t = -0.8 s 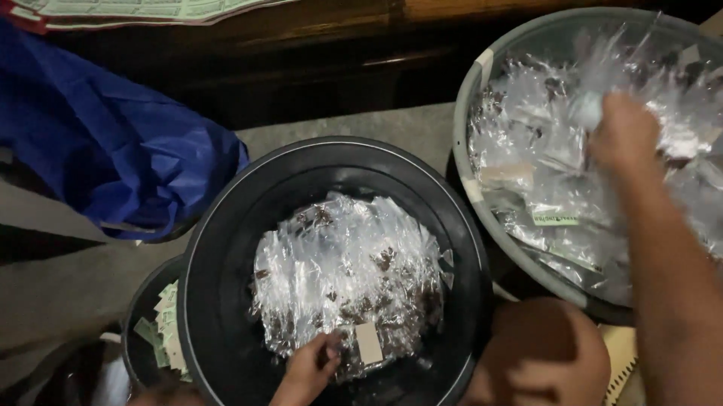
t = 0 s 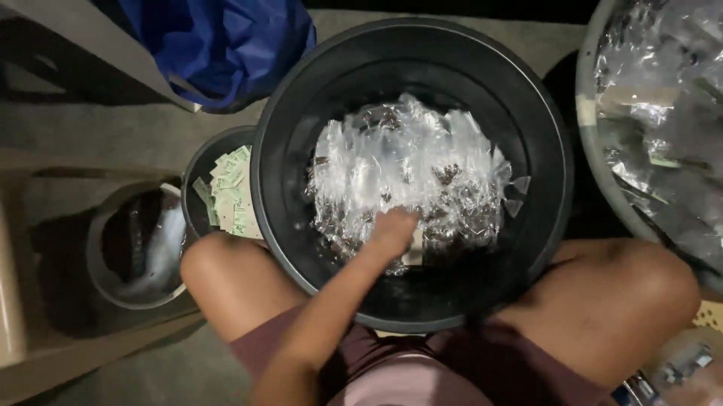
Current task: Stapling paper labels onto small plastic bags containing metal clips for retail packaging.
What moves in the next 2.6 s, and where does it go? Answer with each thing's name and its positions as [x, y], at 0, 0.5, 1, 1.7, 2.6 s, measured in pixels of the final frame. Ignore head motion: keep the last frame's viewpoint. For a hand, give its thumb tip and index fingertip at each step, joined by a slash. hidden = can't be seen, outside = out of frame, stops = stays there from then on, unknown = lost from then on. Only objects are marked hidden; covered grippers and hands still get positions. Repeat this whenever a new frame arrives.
green and white stapler: [630, 104] [532, 151] [513, 139] [560, 126] [558, 125]
green printed paper label: hidden hidden [453, 154] [486, 138] [484, 133]
left hand: [408, 235]/[415, 225] [404, 233]/[404, 233] [383, 149]/[381, 144] [351, 145]/[354, 138] [401, 132]/[389, 116]
right hand: [567, 209]/[573, 206] [496, 189]/[520, 162] [480, 151]/[490, 134] [516, 136]/[528, 127] [514, 130]/[527, 125]

